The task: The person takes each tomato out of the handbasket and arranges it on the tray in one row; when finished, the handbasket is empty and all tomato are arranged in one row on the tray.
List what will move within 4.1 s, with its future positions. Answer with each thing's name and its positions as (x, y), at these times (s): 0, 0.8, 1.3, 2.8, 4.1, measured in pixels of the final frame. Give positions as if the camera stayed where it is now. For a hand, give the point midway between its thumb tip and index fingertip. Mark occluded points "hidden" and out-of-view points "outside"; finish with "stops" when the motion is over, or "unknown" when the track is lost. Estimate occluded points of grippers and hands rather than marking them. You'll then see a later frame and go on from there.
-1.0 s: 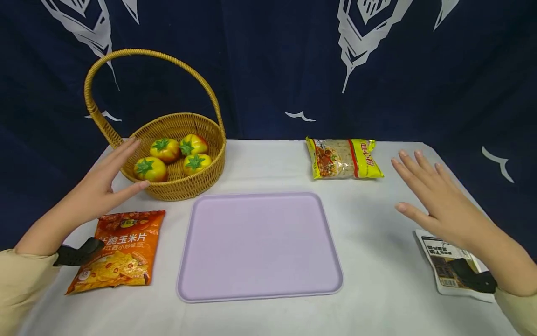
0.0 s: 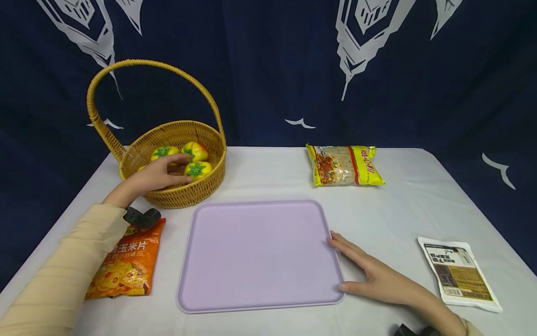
yellow-red tomato: (199, 171) (200, 171) (200, 171) (229, 144) (308, 205)
left hand: (198, 169) (204, 169) (202, 169) (233, 144) (313, 205)

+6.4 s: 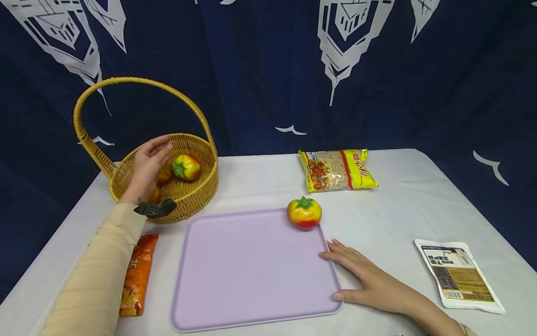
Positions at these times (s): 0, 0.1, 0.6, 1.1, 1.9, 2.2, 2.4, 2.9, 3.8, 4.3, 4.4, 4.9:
yellow-red tomato: (186, 167) (186, 167) (187, 167) (193, 173) (189, 160) (197, 165) (218, 176) (263, 206) (271, 215) stops
left hand: (176, 141) (178, 144) (190, 154) (206, 168) (199, 155) (211, 160) (232, 173) (276, 205) (285, 213) (261, 199) (243, 190) (149, 163)

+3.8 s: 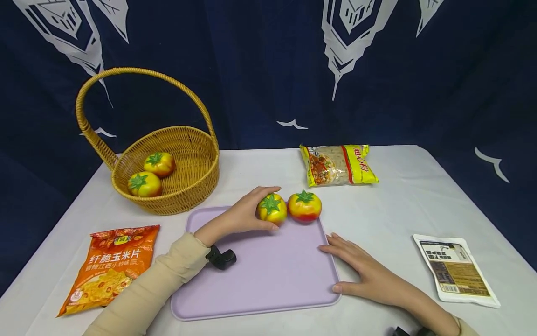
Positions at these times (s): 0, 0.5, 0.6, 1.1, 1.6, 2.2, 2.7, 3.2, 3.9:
yellow-red tomato: (144, 185) (144, 185) (144, 185) (144, 185) (144, 185) (144, 184) (152, 185) (165, 184) (190, 169)
left hand: (285, 208) (262, 194) (244, 184) (150, 156) (137, 161) (147, 175) (162, 180) (178, 180) (199, 164)

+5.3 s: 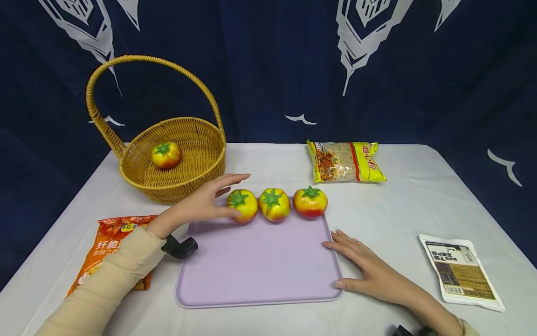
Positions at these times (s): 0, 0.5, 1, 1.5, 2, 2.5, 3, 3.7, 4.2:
yellow-red tomato: (166, 155) (166, 155) (166, 155) (167, 154) (171, 156) (173, 151) (183, 167) (206, 212) (210, 208)
left hand: (250, 194) (184, 133) (163, 130) (174, 146) (176, 149) (181, 146) (190, 165) (213, 211) (217, 207)

